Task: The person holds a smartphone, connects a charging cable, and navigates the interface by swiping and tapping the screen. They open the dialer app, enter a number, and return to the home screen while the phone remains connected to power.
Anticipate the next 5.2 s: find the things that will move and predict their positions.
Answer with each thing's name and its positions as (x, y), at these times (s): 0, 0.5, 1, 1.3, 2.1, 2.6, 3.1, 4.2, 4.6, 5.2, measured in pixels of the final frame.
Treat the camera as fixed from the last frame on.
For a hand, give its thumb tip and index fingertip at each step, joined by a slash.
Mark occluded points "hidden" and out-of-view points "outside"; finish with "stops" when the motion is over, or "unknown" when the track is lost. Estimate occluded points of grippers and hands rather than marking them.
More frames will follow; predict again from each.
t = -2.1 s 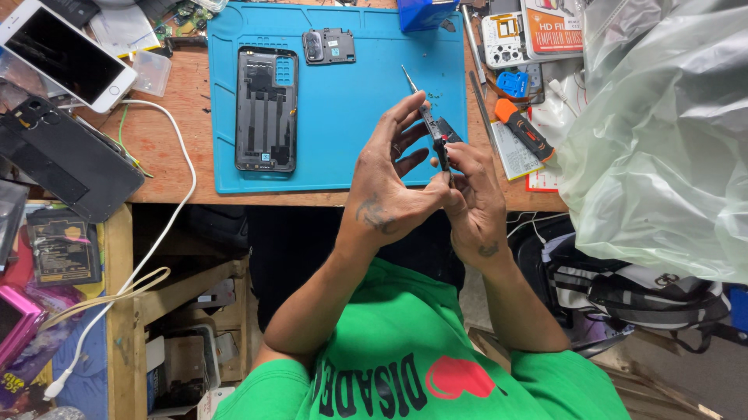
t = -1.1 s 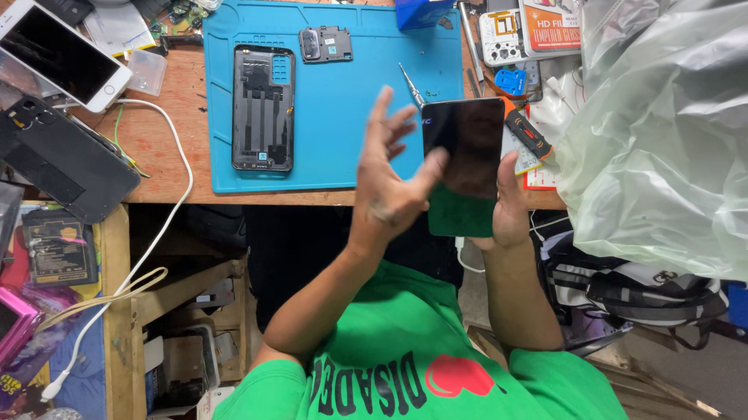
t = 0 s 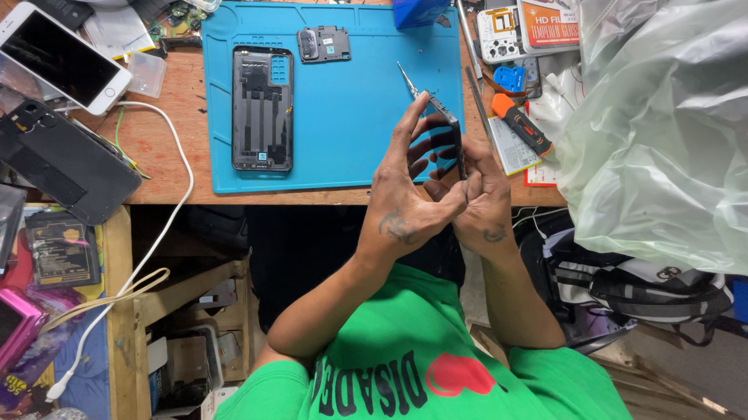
black smartphone: (445, 147) (444, 148) (447, 148) (446, 148) (476, 157) (486, 158) (471, 174) (474, 170) (470, 171) (453, 158)
left hand: (466, 190)/(422, 93) (465, 197)/(421, 95) (457, 196)/(422, 97) (454, 194)/(423, 96) (468, 184)/(412, 93) (471, 228)/(432, 124) (437, 140)/(378, 79) (456, 197)/(444, 120) (450, 177)/(432, 103) (458, 178)/(440, 98)
right hand: (427, 185)/(448, 139) (422, 195)/(449, 144) (421, 197)/(453, 143) (422, 194)/(450, 145) (482, 181)/(467, 131) (545, 171)/(466, 130) (532, 190)/(455, 142) (539, 180)/(460, 136) (527, 188)/(458, 141) (432, 201)/(456, 147)

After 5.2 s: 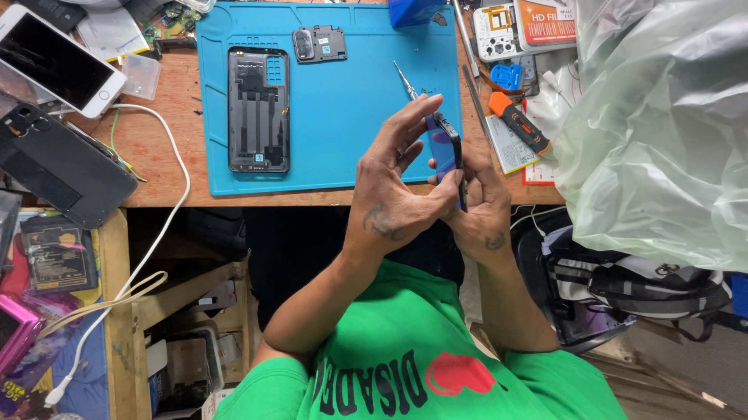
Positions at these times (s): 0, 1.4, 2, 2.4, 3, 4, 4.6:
black smartphone: (449, 157) (448, 158) (446, 158) (457, 167) (471, 170) (480, 168) (487, 165)
left hand: (454, 178)/(435, 98) (449, 181)/(427, 102) (446, 183)/(428, 104) (467, 179)/(404, 82) (464, 186)/(412, 97) (448, 178)/(423, 120) (448, 228)/(445, 198)
right hand: (428, 200)/(452, 146) (425, 199)/(449, 153) (422, 203)/(449, 154) (478, 200)/(460, 136) (537, 186)/(465, 133) (548, 184)/(463, 143) (554, 184)/(470, 138)

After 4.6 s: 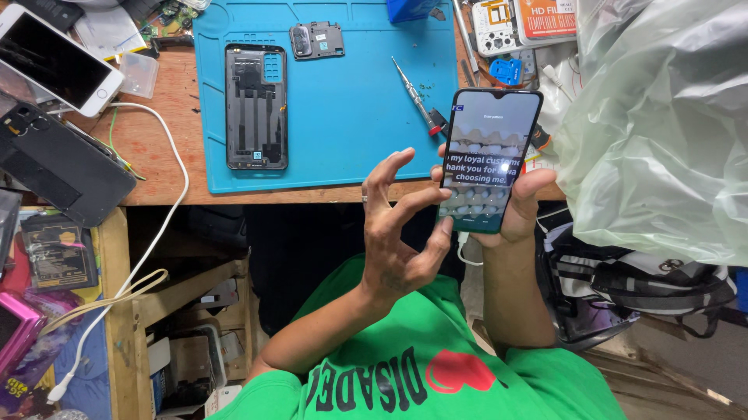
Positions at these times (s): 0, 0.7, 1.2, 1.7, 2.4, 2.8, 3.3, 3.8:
left hand: (446, 225)/(443, 195) (448, 227)/(459, 197) (450, 232)/(471, 198) (453, 226)/(480, 195) (459, 235)/(488, 211) (455, 239)/(483, 210) (430, 232)/(440, 198) (422, 226)/(425, 191)

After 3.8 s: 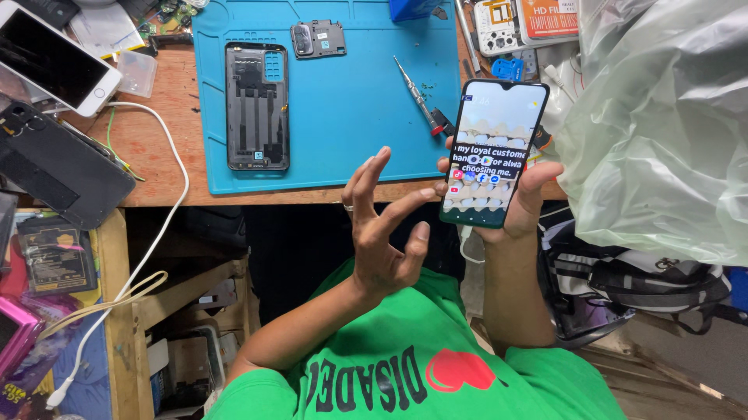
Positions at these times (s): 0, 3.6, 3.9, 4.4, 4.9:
black smartphone: (492, 154) (465, 126) (461, 128) (442, 133) (440, 133)
left hand: (423, 225)/(427, 190) outside outside (342, 95)/(360, 84) (350, 107)/(363, 99)
right hand: (560, 171)/(478, 125) (519, 135)/(452, 97) (515, 137)/(445, 97) (497, 130)/(428, 105) (495, 129)/(425, 104)

